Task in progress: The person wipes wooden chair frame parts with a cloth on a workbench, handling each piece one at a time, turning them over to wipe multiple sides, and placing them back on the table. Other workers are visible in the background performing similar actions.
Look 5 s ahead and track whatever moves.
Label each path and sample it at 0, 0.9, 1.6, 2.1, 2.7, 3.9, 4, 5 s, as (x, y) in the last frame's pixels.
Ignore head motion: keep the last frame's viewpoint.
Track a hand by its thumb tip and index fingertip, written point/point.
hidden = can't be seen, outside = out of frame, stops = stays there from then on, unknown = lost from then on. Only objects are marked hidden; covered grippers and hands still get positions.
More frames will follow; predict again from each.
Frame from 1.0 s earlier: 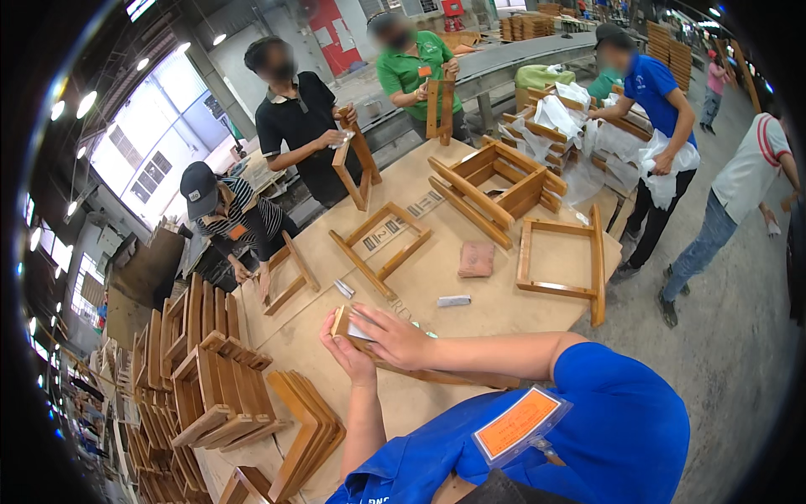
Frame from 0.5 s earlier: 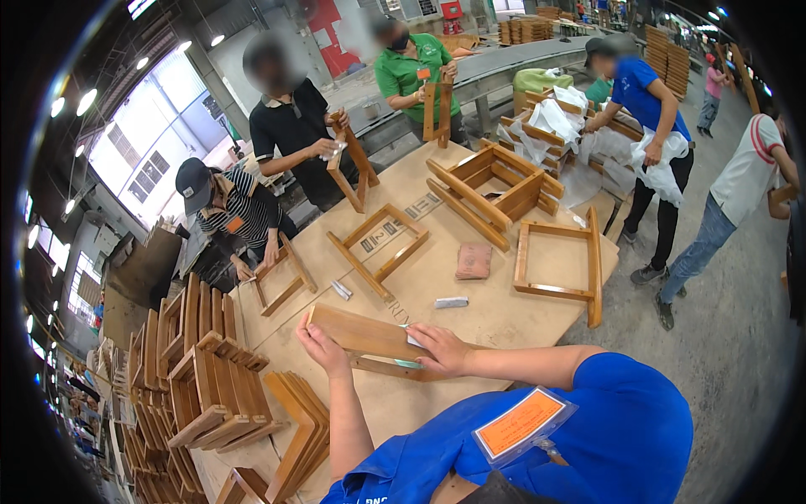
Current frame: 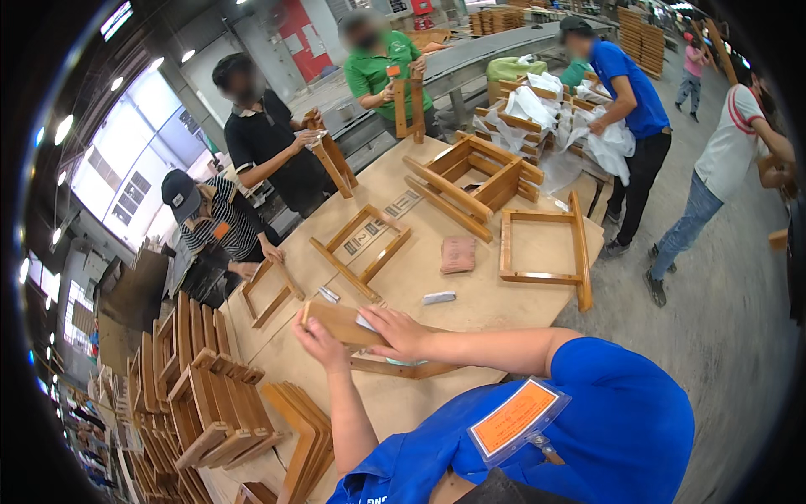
wooden chair side frame: (371, 340) (378, 347) (390, 330) (370, 344) (354, 344) (378, 319) (378, 317) (371, 322)
white folded sanding sheet: (368, 323) (405, 337) (350, 333) (502, 311) (431, 339) (405, 335) (405, 337) (430, 303)
left hand: (310, 320)/(303, 311) (284, 330)/(278, 322) (314, 323)/(295, 321) (275, 348)/(261, 344) (302, 323)/(271, 339) (391, 338)/(357, 323) (390, 337)/(357, 321) (379, 339)/(349, 319)
right hand: (371, 348)/(362, 307) (416, 352)/(399, 330) (366, 348)/(344, 322) (512, 318)/(501, 301) (439, 352)/(419, 327) (397, 333)/(378, 322) (397, 335)/(379, 325) (436, 305)/(414, 293)

